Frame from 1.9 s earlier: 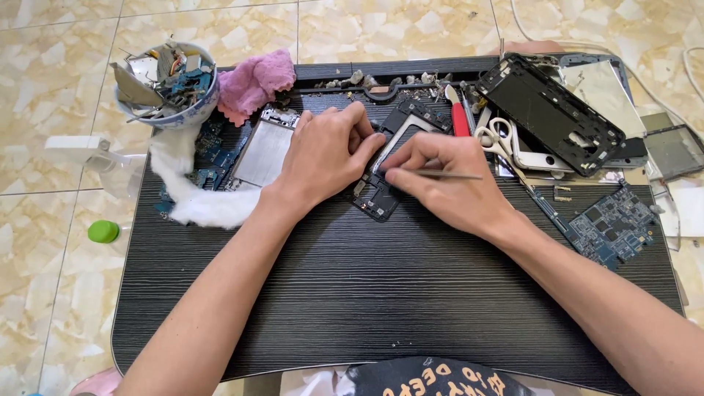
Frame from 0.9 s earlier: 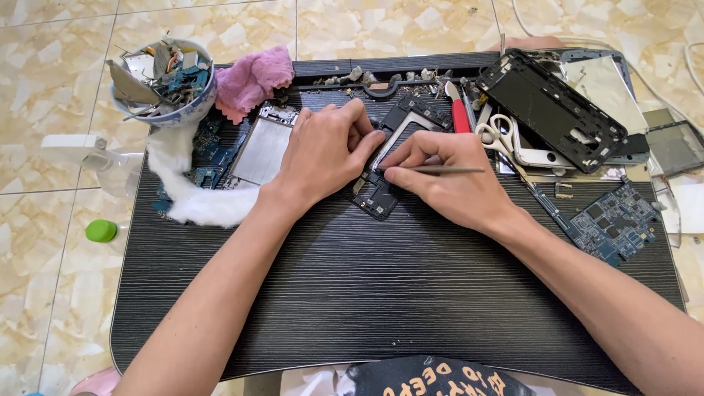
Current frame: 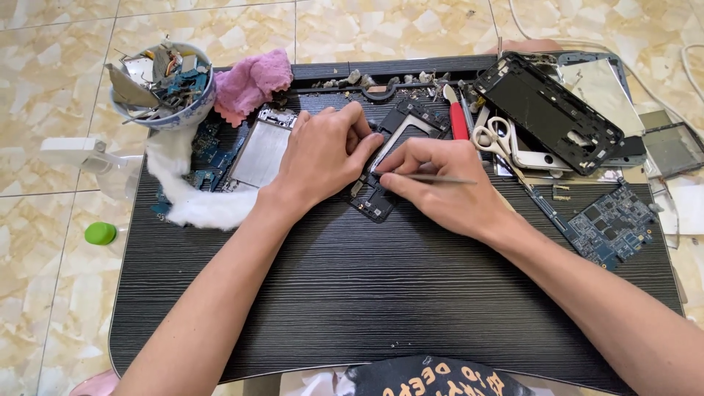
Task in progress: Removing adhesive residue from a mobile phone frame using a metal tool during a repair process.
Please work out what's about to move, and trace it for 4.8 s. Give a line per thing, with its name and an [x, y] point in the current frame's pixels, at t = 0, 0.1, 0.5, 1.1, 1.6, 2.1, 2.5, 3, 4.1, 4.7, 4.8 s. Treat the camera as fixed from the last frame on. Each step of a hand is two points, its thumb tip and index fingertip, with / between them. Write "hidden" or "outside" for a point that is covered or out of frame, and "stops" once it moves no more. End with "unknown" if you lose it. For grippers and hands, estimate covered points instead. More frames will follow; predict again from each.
metal tweezers: [430, 178] [432, 171] [431, 175] [445, 160] [442, 152] [438, 155] [436, 163] [432, 172] [434, 172] [435, 161] [435, 159]
left hand: [374, 142]/[366, 142] [374, 142]/[366, 142] [374, 142]/[365, 142] [371, 131]/[374, 117] [370, 130]/[384, 123] [371, 137]/[387, 115] [375, 133]/[375, 128] stops
right hand: [385, 182]/[394, 186] [390, 172]/[397, 179] [387, 181]/[396, 185] [409, 152]/[423, 142] [410, 151]/[420, 143] [400, 150]/[411, 150] [404, 153]/[414, 156] [391, 165]/[399, 164] [393, 168]/[401, 170] [397, 153]/[409, 157] [399, 148]/[413, 152]

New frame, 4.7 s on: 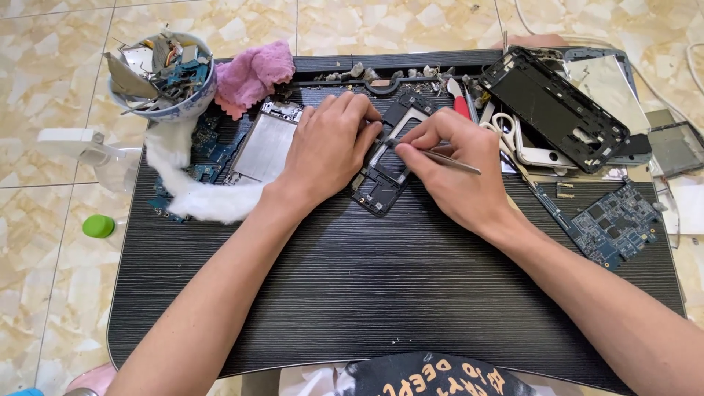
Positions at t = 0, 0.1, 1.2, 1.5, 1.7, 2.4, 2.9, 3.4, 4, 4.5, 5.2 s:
metal tweezers: [438, 157] [438, 156] [451, 151] [444, 157] [442, 163] [444, 151] [440, 159] stops
left hand: [377, 126]/[373, 121] [376, 126]/[373, 121] [385, 131]/[391, 125] [370, 120]/[374, 115] [365, 126]/[369, 120] [373, 145]/[356, 146] [374, 140]/[357, 145] stops
right hand: [400, 149]/[412, 153] [402, 144]/[416, 148] [407, 137]/[424, 141] [401, 149]/[405, 147] [398, 161]/[403, 152] [400, 157]/[417, 148] [402, 160]/[415, 162] stops

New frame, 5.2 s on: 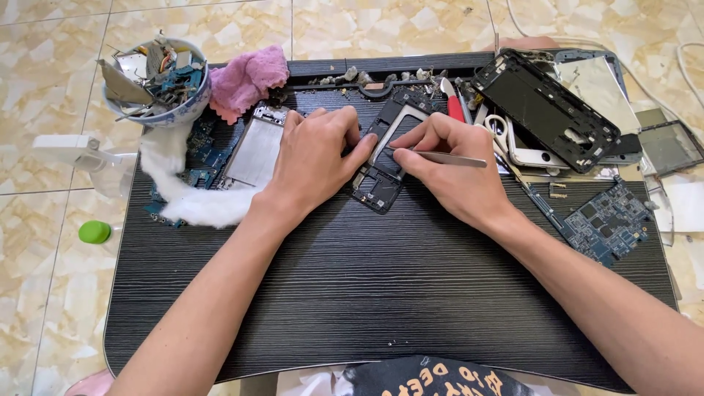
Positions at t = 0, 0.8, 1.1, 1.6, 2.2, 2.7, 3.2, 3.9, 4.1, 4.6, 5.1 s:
right hand: [399, 157]/[411, 161] [398, 161]/[411, 167] [398, 162]/[410, 166] [396, 163]/[410, 169] [398, 158]/[412, 163] [395, 164]/[408, 167] [396, 169]/[409, 172] [391, 168]/[405, 173] stops

